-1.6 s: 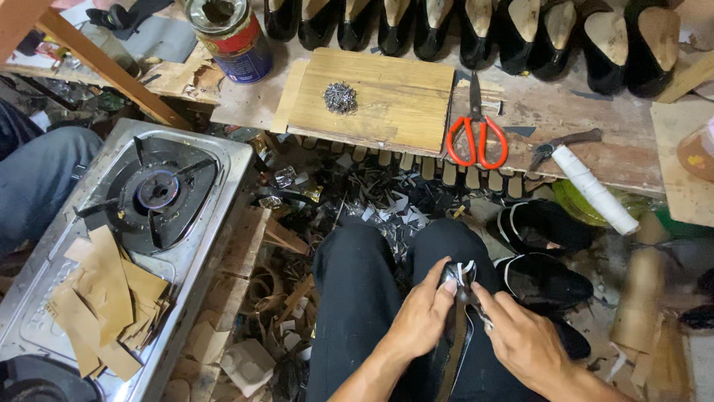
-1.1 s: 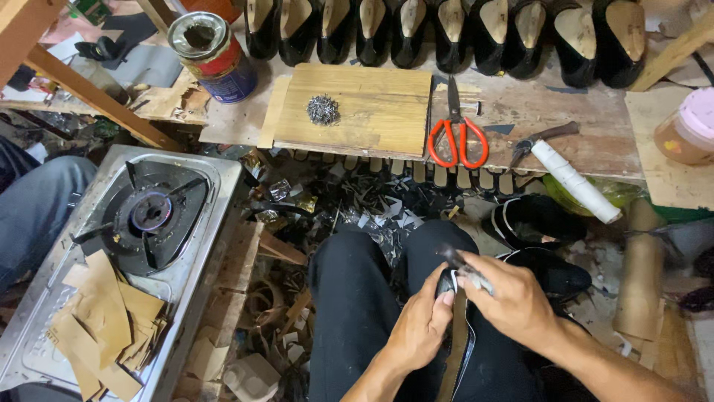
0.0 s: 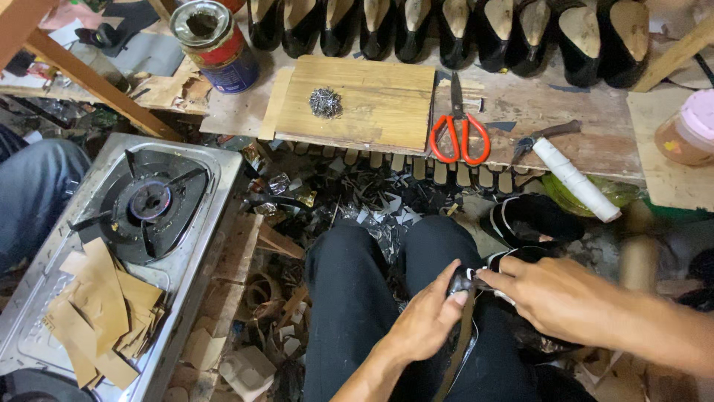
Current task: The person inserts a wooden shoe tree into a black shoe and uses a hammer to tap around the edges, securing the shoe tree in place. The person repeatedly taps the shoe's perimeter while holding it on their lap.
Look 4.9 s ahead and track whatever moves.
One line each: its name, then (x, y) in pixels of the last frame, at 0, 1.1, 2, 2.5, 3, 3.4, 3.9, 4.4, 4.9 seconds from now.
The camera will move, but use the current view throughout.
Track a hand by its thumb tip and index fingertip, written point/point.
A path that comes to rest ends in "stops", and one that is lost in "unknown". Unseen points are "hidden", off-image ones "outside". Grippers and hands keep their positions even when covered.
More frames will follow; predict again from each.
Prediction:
black shoe on a wooden last: (463, 327) (464, 333) (459, 329) (463, 335) (466, 342) (460, 340) (453, 341) (464, 352) (445, 352)
metal lasting pliers: (493, 288) (493, 296) (487, 302) (493, 308) (493, 307) (479, 313) (475, 320) (491, 330) (472, 334)
left hand: (459, 295)/(452, 261) (457, 288)/(452, 266) (451, 287)/(452, 261) (458, 291)/(458, 266) (460, 294)/(456, 271) (454, 292)/(449, 270) (447, 297)/(450, 272) (454, 316)/(449, 280) (441, 323)/(437, 278)
right hand: (522, 301)/(483, 270) (511, 314)/(482, 277) (502, 321)/(484, 276) (510, 326)/(492, 281) (505, 327)/(487, 288) (480, 323)/(475, 283) (478, 336)/(477, 297) (504, 351)/(481, 324) (478, 355)/(473, 327)

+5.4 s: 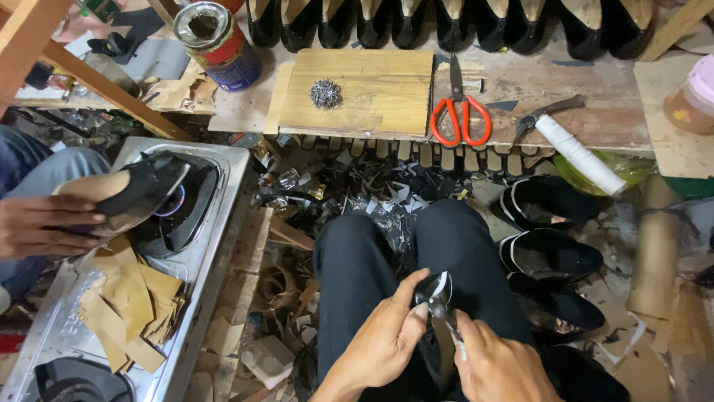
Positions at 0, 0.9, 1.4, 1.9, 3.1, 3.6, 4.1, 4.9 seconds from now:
black shoe on a wooden last: (440, 341) (431, 312) (438, 304) (438, 305) (426, 291) (427, 297) (422, 290) (422, 288)
hammer with white wrapped handle: (566, 144) (566, 144) (558, 175) (513, 302) (452, 268) (482, 281) (516, 281) (497, 300)
left hand: (421, 314)/(423, 272) (409, 260)/(421, 255) (427, 260)/(419, 235) (430, 262)/(413, 230) (375, 227)/(428, 233) (377, 224)/(428, 227) (370, 223)/(422, 225) (366, 222)/(421, 222)
right hand: (462, 353)/(459, 308) (529, 229)/(542, 202) (537, 199)/(552, 172) (472, 302)/(484, 272) (462, 290)/(464, 268) (466, 294)/(464, 269) (474, 296)/(467, 266) (471, 288)/(473, 275)

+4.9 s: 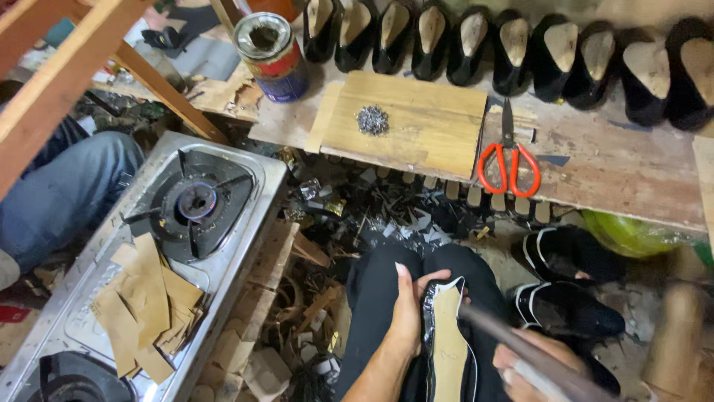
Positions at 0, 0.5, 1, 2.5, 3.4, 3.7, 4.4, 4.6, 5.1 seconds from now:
black shoe on a wooden last: (448, 341) (448, 345) (447, 350) (470, 395) (496, 399) (482, 397) (442, 339) (430, 334) (431, 353)
metal lasting pliers: hidden hidden hidden outside (545, 398) (510, 389) (465, 331) (445, 339) (461, 363)
hammer with white wrapped handle: (538, 377) (481, 318) (519, 297) (666, 227) stops
left hand: (399, 262)/(454, 269) (400, 259)/(456, 267) (414, 266)/(451, 268) (478, 394)/(468, 336) outside/(495, 358) outside/(476, 349) (418, 332)/(417, 283) (409, 322)/(421, 288) (425, 351)/(424, 315)
right hand: (504, 353)/(506, 338) (486, 352)/(494, 331) (519, 325)/(529, 309) outside outside/(531, 381) outside/(508, 360) (486, 351)/(460, 296) (458, 351)/(447, 299) (473, 383)/(463, 370)

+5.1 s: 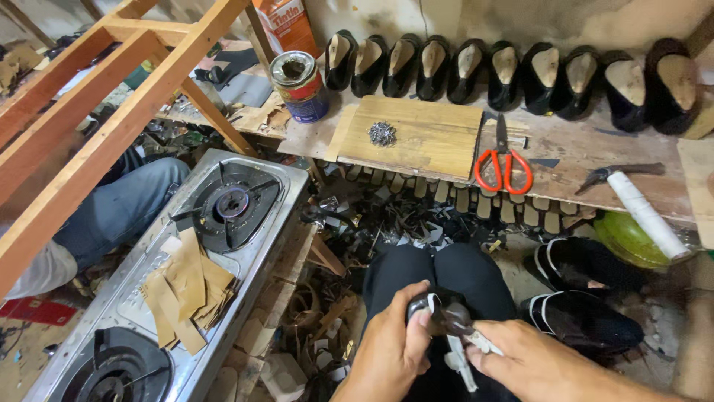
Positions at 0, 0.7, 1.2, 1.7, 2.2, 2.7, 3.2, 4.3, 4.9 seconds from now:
black shoe on a wooden last: (431, 318) (438, 313) (444, 318) (433, 324) (434, 324) (434, 324) (437, 318) (445, 333) (439, 327)
metal lasting pliers: (462, 338) (465, 319) (475, 326) (462, 337) (455, 345) (451, 347) (452, 346) (472, 354) (463, 357)
left hand: (424, 314)/(424, 288) (422, 303)/(430, 281) (430, 312)/(431, 286) (421, 312)/(424, 289) (419, 313)/(423, 295) (412, 321)/(418, 300) (418, 322)/(420, 296) (440, 364)/(433, 310) (419, 343)/(422, 311)
right hand: (472, 354)/(464, 346) (479, 334)/(452, 284) (505, 348)/(469, 297) (475, 355)/(445, 297) (463, 355)/(444, 302) (463, 363)/(444, 309) (465, 363)/(443, 306) (510, 380)/(469, 333) (476, 370)/(447, 323)

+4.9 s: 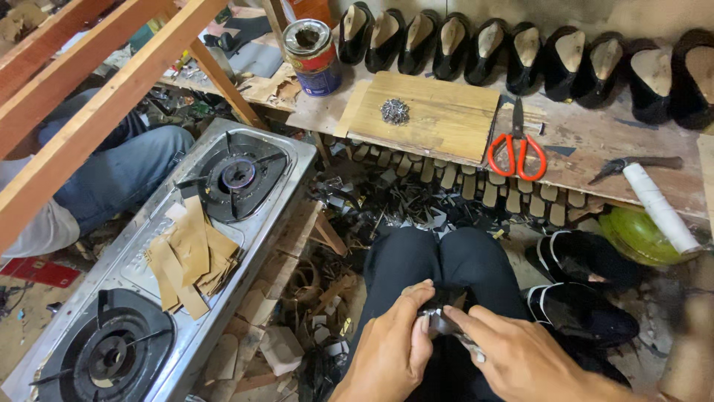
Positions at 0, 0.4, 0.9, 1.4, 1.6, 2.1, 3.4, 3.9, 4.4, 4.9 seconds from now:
black shoe on a wooden last: (444, 308) (435, 304) (440, 308) (437, 308) (440, 313) (441, 320) (435, 323) (439, 324) (430, 319) (421, 315)
metal lasting pliers: (464, 339) (453, 331) (452, 347) (448, 349) (450, 357) (447, 365) (448, 376) (446, 387) (439, 368) (439, 379)
left hand: (423, 322)/(428, 291) (409, 302)/(418, 280) (412, 316)/(416, 292) (409, 317)/(414, 292) (413, 317)/(417, 295) (416, 332)/(421, 303) (410, 349)/(413, 322) (410, 352)/(413, 330) (407, 333)/(404, 319) (386, 310)/(393, 301)
right hand: (477, 353)/(451, 306) (464, 341)/(448, 293) (470, 367)/(445, 309) (460, 368)/(443, 310) (463, 373)/(451, 319) (460, 386)/(448, 329) (449, 389)/(446, 370) outside (444, 385)/(449, 379) (442, 388)/(450, 384)

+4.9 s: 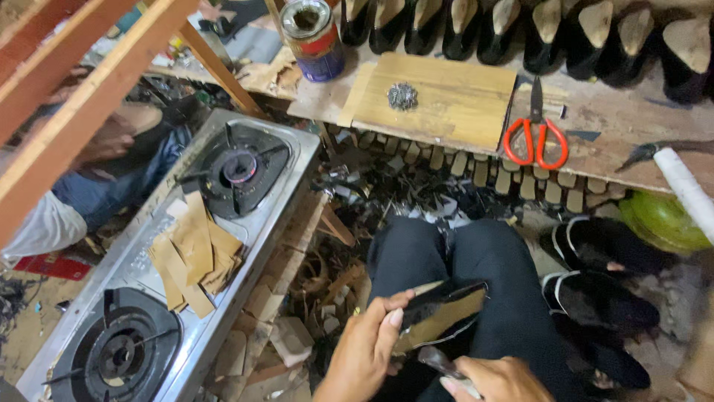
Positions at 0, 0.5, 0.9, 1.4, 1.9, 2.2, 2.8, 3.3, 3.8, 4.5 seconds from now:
black shoe on a wooden last: (435, 316) (456, 316) (464, 309) (463, 313) (464, 305) (464, 308) (464, 299) stops
hammer with white wrapped handle: (681, 180) (685, 173) outside (687, 351) (535, 287) (663, 316) (516, 280) (518, 267) (584, 295) (576, 283)
left hand: (399, 311)/(406, 300) (460, 253)/(453, 249) (482, 235)/(486, 240) (478, 240)/(482, 244) (480, 239)/(483, 243) (480, 235)/(484, 239) (458, 206)/(485, 237) (457, 206)/(487, 239) stops
right hand: (456, 384)/(464, 379) (651, 211)/(682, 183) (703, 241)/outside (571, 341)/(572, 301) (539, 322)/(545, 292) (554, 326)/(552, 313) (518, 301)/(532, 271) (519, 302)/(532, 277) (537, 303)/(548, 279) (543, 313)/(550, 283)

